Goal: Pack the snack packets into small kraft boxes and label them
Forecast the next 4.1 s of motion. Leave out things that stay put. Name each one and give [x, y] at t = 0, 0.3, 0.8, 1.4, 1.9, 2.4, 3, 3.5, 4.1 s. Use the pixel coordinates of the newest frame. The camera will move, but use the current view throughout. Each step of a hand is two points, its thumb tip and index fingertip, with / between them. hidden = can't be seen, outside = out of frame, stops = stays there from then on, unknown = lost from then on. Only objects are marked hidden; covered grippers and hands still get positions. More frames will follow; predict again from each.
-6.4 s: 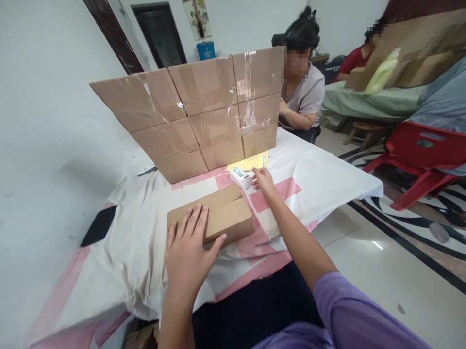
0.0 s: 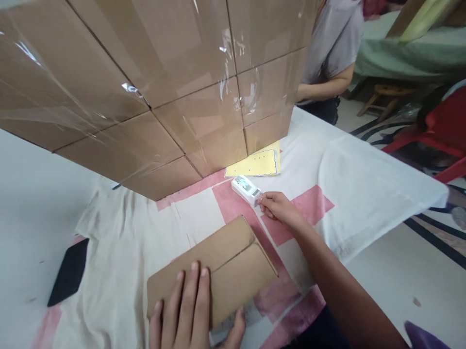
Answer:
small kraft box: [215, 273] [213, 261] [214, 336] hidden [219, 338] [208, 326] [210, 307] [203, 303] [200, 305]
piece of clear tape: hidden [262, 208] outside hidden outside [149, 296] [161, 274] [159, 267] [163, 269]
left hand: [230, 301]/[202, 268] [231, 274]/[205, 249] outside/[228, 311] unknown
right hand: [258, 202]/[259, 206] [262, 208]/[261, 208] outside outside [216, 253]/[197, 236] [221, 250]/[209, 239] [221, 251]/[209, 238] [220, 250]/[210, 239] [220, 247]/[209, 238]

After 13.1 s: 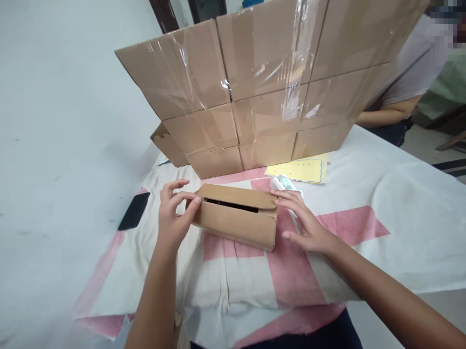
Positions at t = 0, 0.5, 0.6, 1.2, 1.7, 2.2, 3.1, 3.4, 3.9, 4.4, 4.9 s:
small kraft box: [236, 216] [234, 216] [233, 218] [235, 220] [235, 220] [267, 228] [374, 136] [380, 136] [380, 136] hidden hidden
white snack packet: [163, 162] [163, 162] [163, 162] [163, 162] [163, 162] [163, 162] [163, 162] [163, 162] [163, 162] [153, 160] [151, 151]
left hand: [198, 197]/[198, 202] [211, 196]/[205, 189] [212, 197]/[206, 191] [213, 195]/[209, 188] [214, 194]/[206, 183] [214, 204]/[200, 189] unknown
right hand: [280, 234]/[272, 202] [277, 235]/[271, 209] [276, 235]/[271, 209] [275, 233]/[270, 210] [262, 249]/[261, 216] [315, 278]/[325, 247] [381, 144]/[409, 127] [339, 155]/[361, 134] [181, 179]/[178, 169] [175, 162]/[177, 147] [172, 162]/[176, 150]

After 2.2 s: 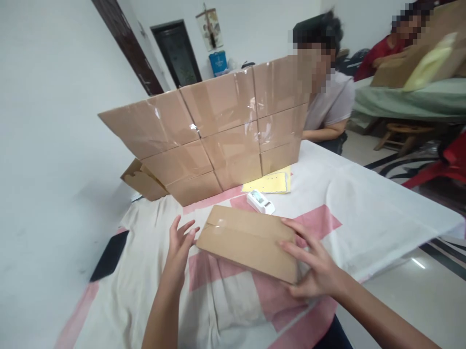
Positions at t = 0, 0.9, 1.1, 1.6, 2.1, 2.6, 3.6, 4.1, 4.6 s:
small kraft box: [249, 242] [320, 148] [324, 148] [324, 148] hidden hidden hidden hidden hidden
small kraft box: [143, 181] [143, 181] [143, 181] [143, 181] [144, 176] [144, 174] [184, 234] [245, 246] [237, 292]
white snack packet: [136, 198] [136, 198] [136, 198] [136, 198] [132, 194] [130, 186] [166, 251] [206, 276] [111, 328]
right hand: [285, 276]/[280, 244] [321, 155]/[333, 142] [291, 167]/[302, 151] [161, 209]/[157, 200] [155, 193]/[156, 179] [151, 194]/[156, 182] [212, 265]/[210, 265] [276, 280]/[278, 256] [262, 299]/[246, 288]

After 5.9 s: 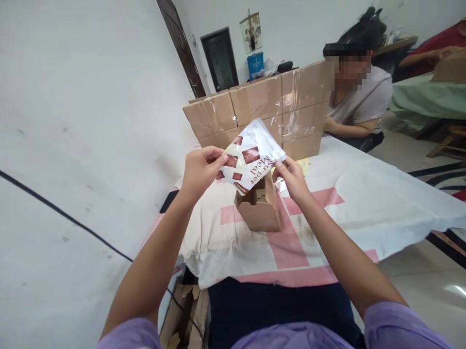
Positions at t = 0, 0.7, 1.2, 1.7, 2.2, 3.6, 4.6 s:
small kraft box: [258, 206] [267, 196] [262, 200] [261, 198] [261, 199] [251, 207] [255, 207]
white snack packet: [251, 156] [243, 150] [256, 181] [264, 191] [264, 191] hidden hidden
left hand: [229, 158]/[231, 159] [229, 145]/[227, 148] [251, 181]/[251, 181] [251, 185]/[249, 192] [222, 198]/[230, 199] [224, 217]/[217, 196] [246, 207]/[246, 195]
right hand: [273, 164]/[269, 163] [291, 184]/[278, 188] [282, 184]/[272, 188] [281, 185]/[271, 189] [241, 213]/[241, 204] [275, 200]/[278, 182] [286, 188]/[286, 181]

